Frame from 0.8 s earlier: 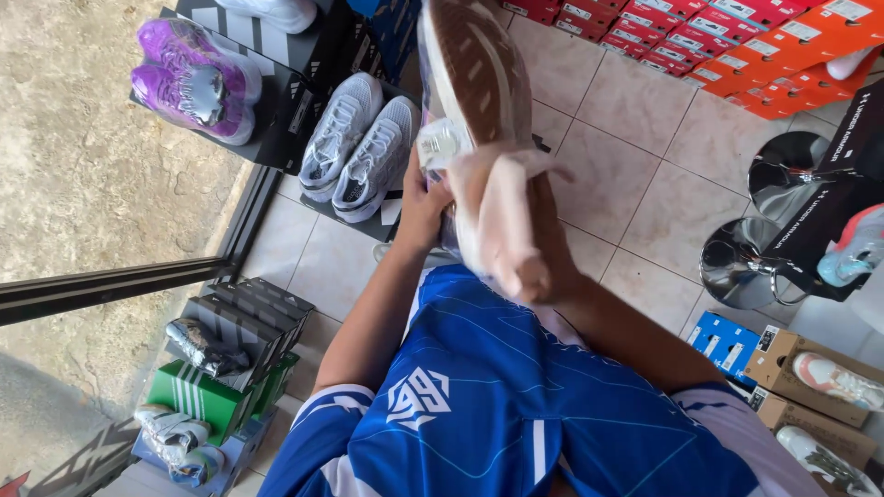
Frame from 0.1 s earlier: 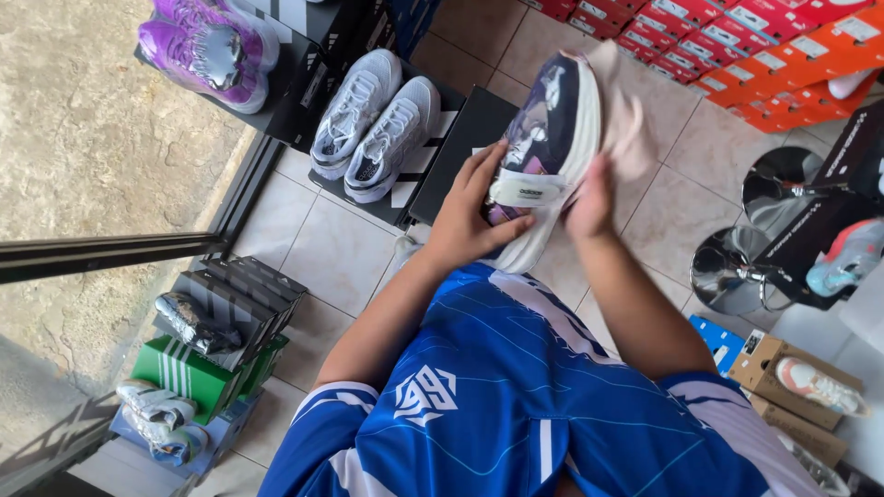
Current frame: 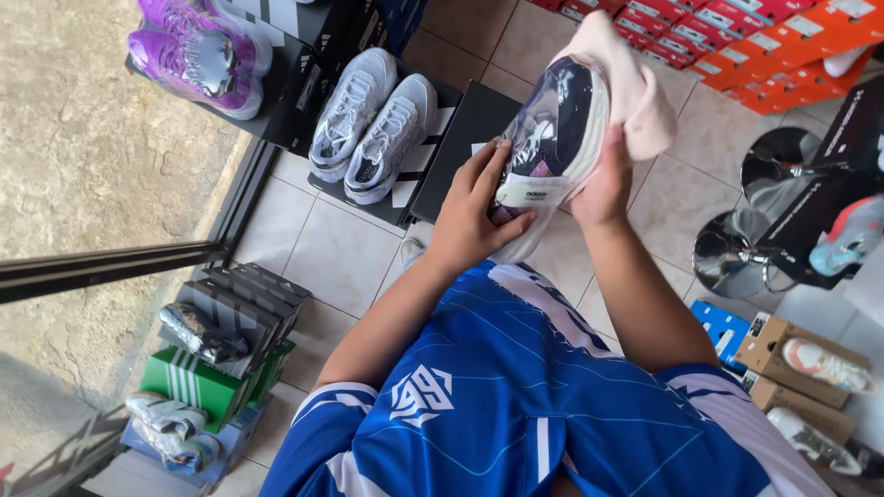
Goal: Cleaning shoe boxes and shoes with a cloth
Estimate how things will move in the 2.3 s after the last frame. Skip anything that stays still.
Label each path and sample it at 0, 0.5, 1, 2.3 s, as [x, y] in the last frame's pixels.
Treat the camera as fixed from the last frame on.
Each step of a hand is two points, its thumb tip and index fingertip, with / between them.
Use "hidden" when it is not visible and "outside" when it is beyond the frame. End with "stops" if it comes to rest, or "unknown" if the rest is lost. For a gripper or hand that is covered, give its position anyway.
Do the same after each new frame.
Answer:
plastic-wrapped navy and purple sneaker: [550, 152] [434, 163] [445, 165] [364, 112]
pale pink cloth: [633, 90] [488, 163] [547, 190] [548, 164]
left hand: [538, 215]/[505, 139] [436, 208]/[414, 144] [442, 208]/[422, 151] [388, 146]/[363, 100]
right hand: [595, 133]/[607, 99] [477, 188]/[478, 179] [542, 184]/[551, 184] [550, 166]/[543, 161]

